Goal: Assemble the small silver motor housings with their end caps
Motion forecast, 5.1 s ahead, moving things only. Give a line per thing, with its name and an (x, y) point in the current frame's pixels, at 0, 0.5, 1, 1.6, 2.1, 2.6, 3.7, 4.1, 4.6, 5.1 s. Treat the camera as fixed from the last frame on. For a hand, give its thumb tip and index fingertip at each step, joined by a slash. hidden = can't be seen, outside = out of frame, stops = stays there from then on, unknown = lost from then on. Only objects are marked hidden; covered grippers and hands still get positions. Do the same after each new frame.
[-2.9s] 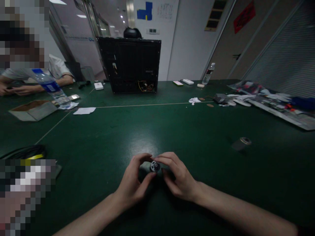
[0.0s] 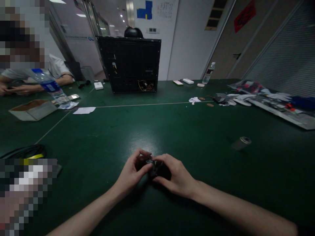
small motor with white end cap: (153, 166) (153, 167) (154, 164) (154, 165) (156, 166) (152, 163) (217, 126) (224, 132) stops
left hand: (152, 165)/(150, 159) (152, 164)/(154, 158) (153, 165)/(155, 154) (154, 171)/(155, 158) (153, 171)/(155, 160) (152, 168)/(153, 158) (152, 169)/(150, 153) stops
right hand: (157, 179)/(153, 162) (158, 177)/(154, 162) (158, 174)/(154, 159) (161, 171)/(156, 158) (163, 163)/(156, 162) (161, 163)/(157, 161) (215, 126)/(214, 122) (223, 133)/(223, 131) (199, 131)/(200, 122) (160, 166)/(154, 166)

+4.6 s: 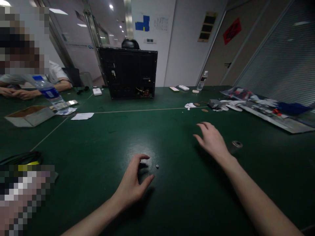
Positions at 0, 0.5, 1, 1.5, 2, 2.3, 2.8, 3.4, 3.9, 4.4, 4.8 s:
tiny metal ring: (157, 167) (159, 165) (161, 163) (159, 163) (159, 165) (158, 167) (157, 167) (158, 164) (158, 164) (159, 160) hidden
right hand: (195, 136)/(195, 127) (158, 171)/(153, 171) (161, 161)/(158, 164) (160, 160)/(159, 162) (160, 164)/(159, 163) (160, 166)/(158, 165) (159, 168)/(158, 166) (160, 164)/(158, 165) (159, 165)/(157, 161) (160, 159)/(158, 158) (221, 128)/(219, 126)

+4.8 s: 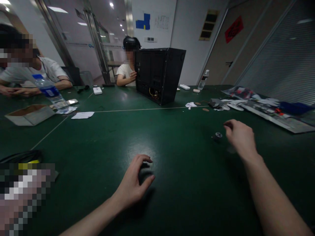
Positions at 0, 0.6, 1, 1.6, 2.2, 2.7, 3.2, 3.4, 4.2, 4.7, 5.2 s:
silver cylindrical motor housing: (232, 149) (232, 149) (232, 149) (232, 149) (201, 134) (157, 175) (158, 173) (159, 173) (160, 170) (158, 167) (157, 169)
left hand: (152, 175)/(153, 164) (151, 176)/(153, 165) (152, 176)/(153, 165) (152, 176)/(154, 165) (153, 176)/(154, 164) (146, 167)/(151, 162) (147, 166)/(152, 163) (149, 169)/(154, 163) (158, 185)/(158, 161) (158, 181)/(156, 161) (158, 182)/(156, 161)
right hand: (224, 127)/(222, 125) (223, 133)/(219, 133) (221, 134)/(219, 133) (223, 138)/(229, 134) (200, 138)/(205, 135) (157, 184)/(152, 169) (159, 186)/(154, 163) (158, 178)/(155, 161) (167, 172)/(156, 159) (162, 178)/(158, 159) (161, 183)/(156, 159)

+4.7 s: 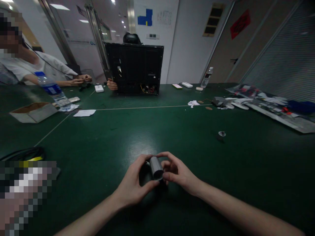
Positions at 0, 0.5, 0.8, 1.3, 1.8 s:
right hand: (162, 177)/(157, 158) (160, 183)/(156, 158) (160, 187)/(154, 160) (158, 186)/(155, 161) (159, 188)/(154, 163)

